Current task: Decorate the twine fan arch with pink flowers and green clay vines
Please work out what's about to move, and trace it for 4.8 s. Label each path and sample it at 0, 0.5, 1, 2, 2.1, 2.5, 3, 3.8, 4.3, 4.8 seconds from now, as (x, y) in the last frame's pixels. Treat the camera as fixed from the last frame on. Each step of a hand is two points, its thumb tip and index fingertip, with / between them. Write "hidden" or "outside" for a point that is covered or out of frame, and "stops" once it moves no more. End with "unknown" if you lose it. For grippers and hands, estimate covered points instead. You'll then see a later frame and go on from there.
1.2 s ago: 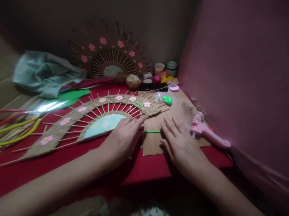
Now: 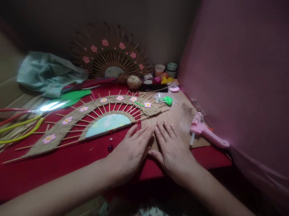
thin green clay strand: (154, 132) (155, 136) (154, 139) (155, 131) (156, 132) hidden hidden (154, 135) (153, 141) (158, 134)
left hand: (149, 148)/(156, 132) (140, 132)/(144, 129) (157, 170)/(153, 140) (152, 147)/(146, 125) (148, 139)/(146, 124) (159, 153)/(154, 126) (162, 163)/(157, 133) (153, 150)/(150, 125) (162, 190)/(161, 148) (152, 160)/(152, 127)
right hand: (147, 150)/(155, 127) (173, 139)/(169, 125) (152, 160)/(156, 137) (157, 141)/(164, 122) (166, 134)/(167, 119) (157, 143)/(157, 126) (149, 150)/(154, 131) (158, 149)/(160, 130) (148, 174)/(156, 144) (158, 149)/(166, 125)

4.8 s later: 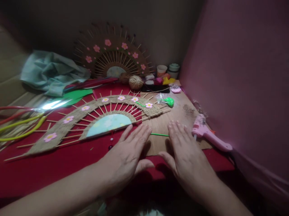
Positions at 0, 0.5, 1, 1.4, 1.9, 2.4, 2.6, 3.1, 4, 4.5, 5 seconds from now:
thin green clay strand: (159, 135) (155, 136) (155, 133) (155, 131) (154, 128) (157, 130) (157, 131) (156, 128) (158, 128) (155, 128) (157, 132)
left hand: (153, 162)/(153, 128) (162, 178)/(159, 140) (160, 180)/(158, 138) (160, 176)/(157, 138) (148, 143)/(146, 115) (160, 165)/(155, 132) (159, 163)/(156, 133) (152, 155)/(150, 127) (158, 160)/(155, 130) (153, 150)/(152, 121) (162, 159)/(159, 129)
right hand: (159, 150)/(168, 127) (151, 161)/(159, 137) (148, 163)/(156, 140) (152, 159)/(157, 136) (167, 142)/(176, 118) (152, 155)/(161, 133) (152, 156)/(160, 133) (153, 153)/(164, 131) (151, 150)/(162, 128) (152, 150)/(163, 128) (149, 150)/(158, 128)

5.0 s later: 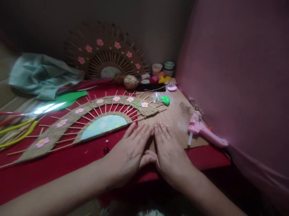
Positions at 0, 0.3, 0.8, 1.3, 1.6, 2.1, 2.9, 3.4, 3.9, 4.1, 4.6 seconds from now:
thin green clay strand: (152, 132) (153, 135) (150, 134) (151, 133) (151, 138) (152, 139) (150, 136) (148, 133) (142, 126) (137, 125) (119, 104)
left hand: (159, 159)/(155, 128) (153, 167)/(152, 136) (150, 141)/(147, 123) (155, 156)/(148, 129) (150, 162)/(146, 136) (140, 136)/(139, 140) (138, 132)/(143, 129) (144, 125)/(148, 125) (138, 116)/(142, 118) (127, 115)/(134, 117) (107, 99)/(113, 98)
right hand: (146, 150)/(154, 127) (151, 159)/(157, 135) (155, 141)/(155, 126) (149, 148)/(155, 128) (156, 153)/(157, 134) (169, 137)/(165, 140) (160, 138)/(158, 139) (155, 139)/(152, 137) (145, 136)/(143, 138) (144, 135)/(143, 141) (134, 107)/(130, 112)

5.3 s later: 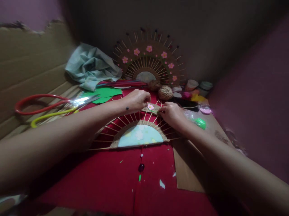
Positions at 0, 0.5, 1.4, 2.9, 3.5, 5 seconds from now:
thin green clay strand: (154, 112) (153, 112) (150, 111) (146, 110) (144, 110) (141, 109)
left hand: (146, 104)/(149, 103) (146, 105)/(148, 104) (143, 107)/(145, 107) (142, 109)/(144, 108) (136, 109)/(135, 109) (138, 106)/(137, 108)
right hand: (161, 112)/(159, 113) (164, 111)/(159, 111) (162, 111)/(159, 113) (152, 109)/(151, 110) (153, 108)/(151, 110) (146, 107)/(141, 108)

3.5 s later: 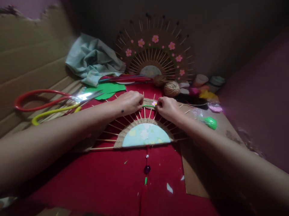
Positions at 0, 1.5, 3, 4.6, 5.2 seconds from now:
left hand: (140, 106)/(140, 105) (142, 103)/(142, 105) (140, 103)/(140, 104) (146, 105)/(147, 105) (144, 106)/(144, 106)
right hand: (158, 105)/(157, 107) (151, 104)/(145, 104) (147, 104)/(143, 106) (157, 107)/(150, 107) (153, 110)/(146, 110)

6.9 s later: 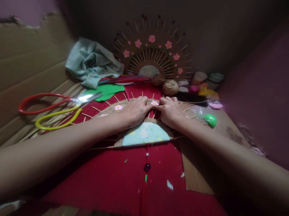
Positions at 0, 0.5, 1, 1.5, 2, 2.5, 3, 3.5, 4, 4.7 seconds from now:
thin green clay strand: (152, 108) (156, 108) (160, 110) (164, 111) (167, 112) (173, 113) stops
left hand: (152, 108)/(152, 107) (148, 108)/(152, 106) (156, 109)/(157, 109) (158, 109)/(162, 109) (162, 110)/(164, 110) (163, 113)/(166, 110) (162, 112)/(166, 111) (164, 111)/(165, 110) (161, 109)/(164, 108) (162, 111)/(162, 111)
right hand: (160, 110)/(154, 111) (169, 109)/(161, 109) (171, 111)/(163, 113) (171, 111)/(168, 113) (172, 110)/(168, 111) (181, 134)/(168, 128) (178, 137)/(166, 135) (176, 139)/(166, 137) stops

